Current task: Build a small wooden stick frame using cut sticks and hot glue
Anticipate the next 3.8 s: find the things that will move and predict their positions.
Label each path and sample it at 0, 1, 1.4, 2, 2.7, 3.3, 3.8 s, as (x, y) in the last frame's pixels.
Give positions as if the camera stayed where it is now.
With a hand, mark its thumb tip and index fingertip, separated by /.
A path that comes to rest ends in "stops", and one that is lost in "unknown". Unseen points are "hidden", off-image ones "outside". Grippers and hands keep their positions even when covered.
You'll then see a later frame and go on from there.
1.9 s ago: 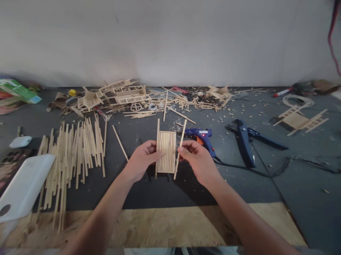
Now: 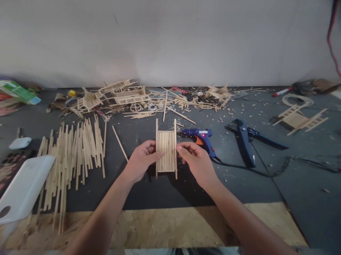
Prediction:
wooden stick frame with slatted panels: (166, 151) (165, 151) (169, 153) (173, 161) (171, 164) (171, 164) (165, 155)
single wooden stick: (175, 149) (175, 149) (179, 151) (184, 161) (182, 163) (182, 165) (175, 154)
left hand: (164, 152)/(163, 147) (164, 153)/(163, 148) (167, 155)/(166, 150) (171, 163)/(168, 157) (175, 164)/(175, 155) (175, 166)/(176, 156) (169, 155)/(168, 148)
right hand: (178, 148)/(177, 148) (176, 153)/(176, 152) (182, 145)/(180, 142) (188, 142)/(185, 135) (188, 142)/(186, 140) (189, 140)/(186, 141) (180, 150)/(178, 147)

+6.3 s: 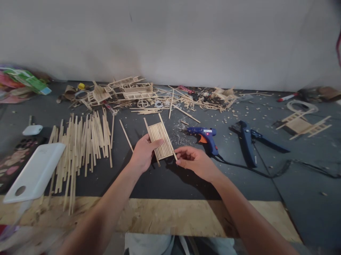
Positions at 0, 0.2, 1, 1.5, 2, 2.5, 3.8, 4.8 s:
wooden stick frame with slatted panels: (160, 141) (160, 141) (160, 142) (162, 142) (173, 153) (170, 154) (169, 159) (168, 156)
single wooden stick: (168, 138) (167, 138) (167, 138) (170, 139) (183, 151) (180, 153) (178, 157) (178, 154)
left hand: (164, 140)/(162, 135) (166, 142)/(162, 135) (166, 143)/(163, 137) (167, 144)/(164, 136) (180, 157)/(178, 145) (176, 149)/(174, 143) (177, 151)/(176, 148) (175, 147)/(174, 145)
right hand: (177, 162)/(174, 152) (176, 162)/(173, 154) (176, 161)/(172, 153) (177, 163)/(175, 157) (185, 147)/(183, 145) (181, 150)/(180, 147) (180, 153)/(179, 147) (186, 147)/(185, 145)

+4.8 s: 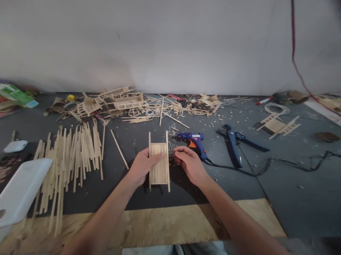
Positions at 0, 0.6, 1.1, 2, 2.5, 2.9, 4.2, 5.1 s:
wooden stick frame with slatted panels: (159, 164) (158, 164) (158, 163) (158, 163) (159, 164) (154, 156) (150, 147) (150, 147)
single wooden stick: (168, 161) (167, 162) (167, 161) (167, 161) (168, 161) (162, 152) (158, 142) (157, 143)
left hand: (164, 155)/(164, 153) (165, 156)/(164, 154) (164, 155)/(163, 154) (164, 157)/(163, 153) (165, 159)/(164, 154) (159, 153)/(157, 148) (162, 156)/(162, 153) (162, 157)/(162, 154)
right hand: (175, 153)/(174, 151) (172, 155)/(178, 153) (172, 157)/(173, 154) (172, 153)/(170, 154) (169, 159)/(168, 157) (169, 159)/(168, 155) (167, 161)/(167, 158) (166, 162)/(165, 159)

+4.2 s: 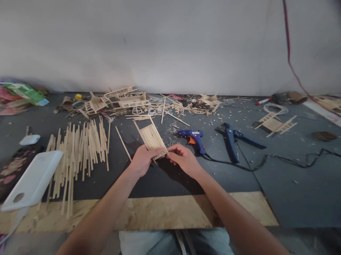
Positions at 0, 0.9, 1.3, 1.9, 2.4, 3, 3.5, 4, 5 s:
wooden stick frame with slatted panels: (152, 141) (152, 142) (153, 141) (159, 144) (162, 149) (162, 150) (161, 151) (157, 145) (154, 141)
single wooden stick: (159, 137) (159, 137) (159, 137) (166, 140) (170, 145) (169, 148) (169, 148) (164, 140) (160, 137)
left hand: (164, 149)/(163, 147) (164, 150)/(164, 148) (164, 150)/(164, 148) (168, 155)/(168, 150) (169, 152)/(169, 150) (168, 153)/(169, 150) (168, 154)/(169, 151) (164, 147)/(164, 144) (162, 144)/(161, 141)
right hand: (168, 154)/(168, 152) (167, 155)/(166, 152) (167, 155)/(166, 152) (171, 149)/(170, 148) (172, 149)/(171, 150) (170, 150)/(170, 153) (169, 152)/(169, 153) (171, 148)/(170, 151) (167, 155)/(166, 153)

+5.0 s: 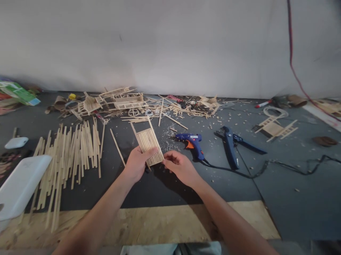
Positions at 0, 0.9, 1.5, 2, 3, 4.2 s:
wooden stick frame with slatted panels: (150, 147) (149, 146) (158, 156) (158, 158) stops
single wooden stick: (157, 142) (156, 142) (167, 153) (166, 155) stops
left hand: (158, 150)/(157, 146) (157, 149)/(156, 146) (166, 160)/(166, 155) (166, 162)/(167, 157) (167, 163)/(168, 157) (165, 158)/(163, 153)
right hand: (163, 161)/(162, 160) (164, 161)/(160, 158) (169, 155)/(167, 156) stops

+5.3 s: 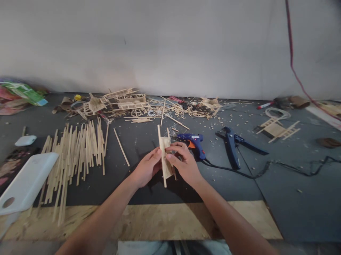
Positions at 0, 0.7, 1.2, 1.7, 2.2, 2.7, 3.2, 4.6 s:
wooden stick frame with slatted panels: (166, 157) (171, 157) (166, 171) (164, 173) (170, 161) (180, 149) (176, 153) (180, 151)
single wooden stick: (162, 156) (163, 154) (156, 170) (155, 171) (162, 156) (175, 142) (173, 142) (177, 142)
left hand: (162, 150)/(169, 145) (164, 152)/(168, 148) (151, 143)/(167, 142) (151, 145)/(168, 145) (153, 143)/(167, 141) (170, 157)/(170, 150) (162, 151)/(164, 150) (168, 155)/(169, 154)
right hand: (168, 156)/(166, 151) (174, 149)/(172, 147) (162, 161)/(160, 161) (159, 162)/(159, 165) (169, 151)/(167, 150) (181, 145)/(179, 143) (173, 151)/(170, 148) (179, 148)/(176, 144)

